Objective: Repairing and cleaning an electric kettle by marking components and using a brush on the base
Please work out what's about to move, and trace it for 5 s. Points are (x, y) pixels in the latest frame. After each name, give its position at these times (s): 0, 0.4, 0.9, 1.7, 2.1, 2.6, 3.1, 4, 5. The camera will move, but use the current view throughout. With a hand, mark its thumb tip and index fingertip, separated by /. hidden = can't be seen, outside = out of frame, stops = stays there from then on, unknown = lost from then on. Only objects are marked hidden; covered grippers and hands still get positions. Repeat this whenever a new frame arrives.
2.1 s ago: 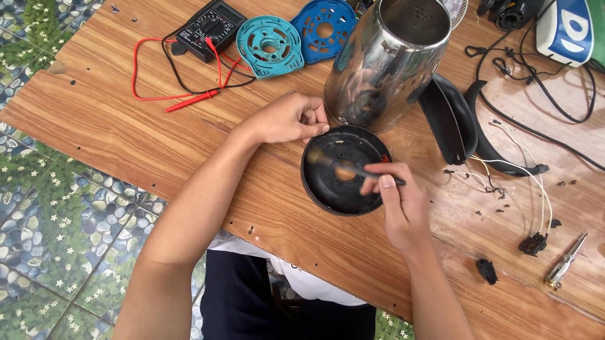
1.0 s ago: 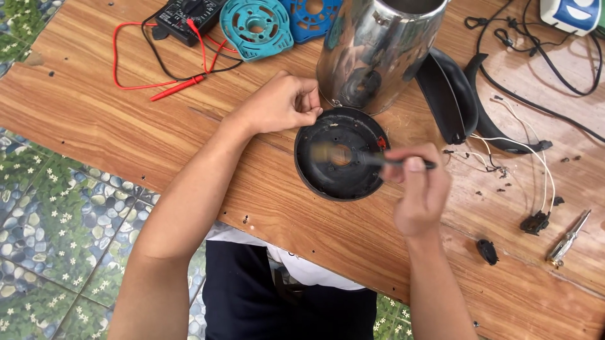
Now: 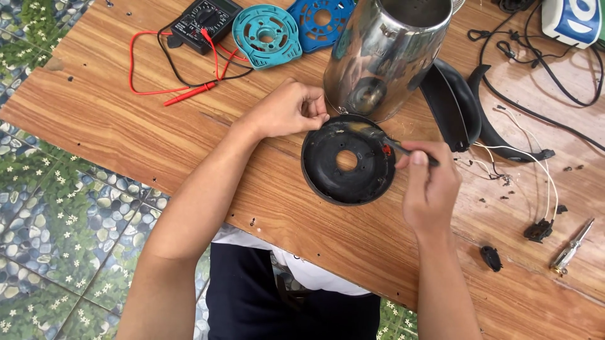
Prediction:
small black-handled paintbrush: (395, 144) (360, 165) (355, 175) (364, 176) (362, 155) (354, 160) (363, 167) (357, 167) (373, 186)
right hand: (416, 157)/(394, 152) (395, 166)/(378, 161) (388, 172)/(370, 169) (393, 170)/(371, 167) (385, 163)/(368, 160) (389, 165)/(366, 165) (406, 158)/(378, 162) (403, 162)/(374, 166) (407, 169)/(377, 180)

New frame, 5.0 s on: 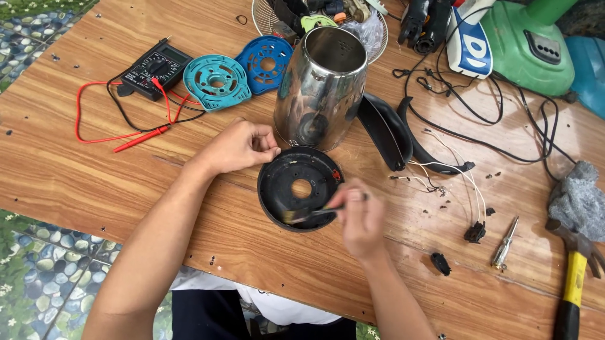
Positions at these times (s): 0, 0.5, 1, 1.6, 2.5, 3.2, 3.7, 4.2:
small black-handled paintbrush: (324, 211) (334, 205) (332, 209) (320, 201) (324, 185) (316, 189) (349, 196) (357, 199)
right hand: (352, 192)/(327, 205) (362, 192)/(337, 202) (358, 186)/(333, 203) (363, 184)/(340, 206) (354, 186)/(333, 198) (330, 184)/(325, 177) (349, 183)/(339, 188) (359, 184)/(355, 191)

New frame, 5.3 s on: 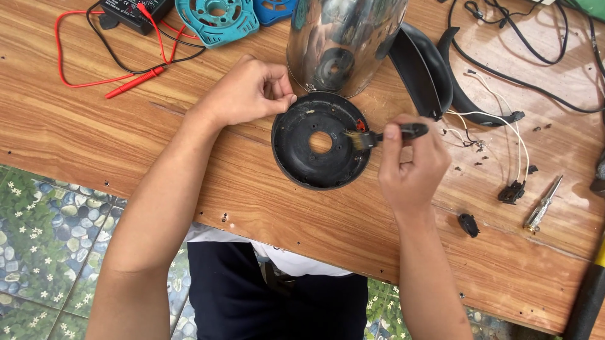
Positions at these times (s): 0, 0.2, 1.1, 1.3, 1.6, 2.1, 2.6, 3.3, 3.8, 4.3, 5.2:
small black-handled paintbrush: (386, 136) (376, 136) (344, 125) (376, 134) (362, 133) (369, 152) (358, 135) (360, 122) (328, 138) (333, 136) (369, 125)
left hand: (295, 101)/(286, 103) (294, 101)/(286, 103) (293, 103)/(286, 104) (295, 105)/(288, 106) (298, 107)/(288, 108) (295, 107)/(287, 107) (295, 105)/(287, 106) (296, 103)/(287, 105) (291, 104)/(287, 100) (291, 101)/(287, 102) (310, 65)/(275, 85)
right hand: (391, 124)/(389, 128) (376, 132)/(376, 134) (350, 136)/(347, 126) (374, 130)/(374, 129) (364, 137)/(365, 139) (367, 143)/(373, 158) (349, 139)/(352, 136) (358, 130)/(354, 123) (332, 145)/(327, 137) (337, 143)/(331, 134) (371, 134)/(367, 130)

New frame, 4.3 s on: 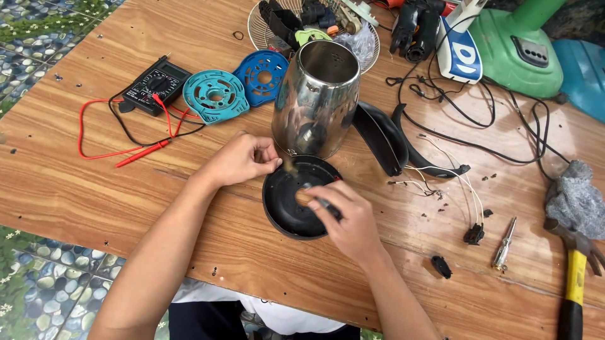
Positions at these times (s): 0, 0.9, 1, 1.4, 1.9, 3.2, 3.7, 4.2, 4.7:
round black plastic kettle base: (303, 196) (306, 197) (306, 197) (282, 217) outside outside outside outside (308, 209)
small black-handled paintbrush: (313, 192) (341, 181) (343, 183) (382, 176) (376, 182) (357, 189) (355, 193) (354, 195) (366, 194)
left hand: (277, 165)/(273, 166) (290, 138)/(263, 153) (299, 174)/(279, 180) (261, 260)/(260, 257) outside outside outside (60, 301)/(78, 292) (311, 242)/(301, 228)
right hand: (317, 197)/(311, 190) (344, 188)/(340, 185) (348, 184)/(343, 183) (394, 204)/(389, 181) (399, 202)/(388, 186) (375, 204)/(367, 188) (372, 206)/(364, 190) (373, 206)/(365, 193) (381, 201)/(378, 192)

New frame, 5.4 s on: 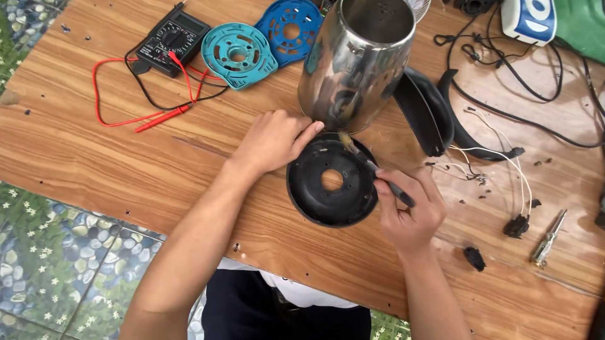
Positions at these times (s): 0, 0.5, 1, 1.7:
round black plastic kettle base: (333, 179) (343, 190) stops
left hand: (319, 125)/(299, 141) (317, 147)/(311, 149) (315, 148)/(327, 132) (301, 129)/(314, 119)
right hand: (375, 178)/(375, 175) (374, 186)/(373, 182) (385, 181)/(383, 178) (393, 181)/(391, 176)

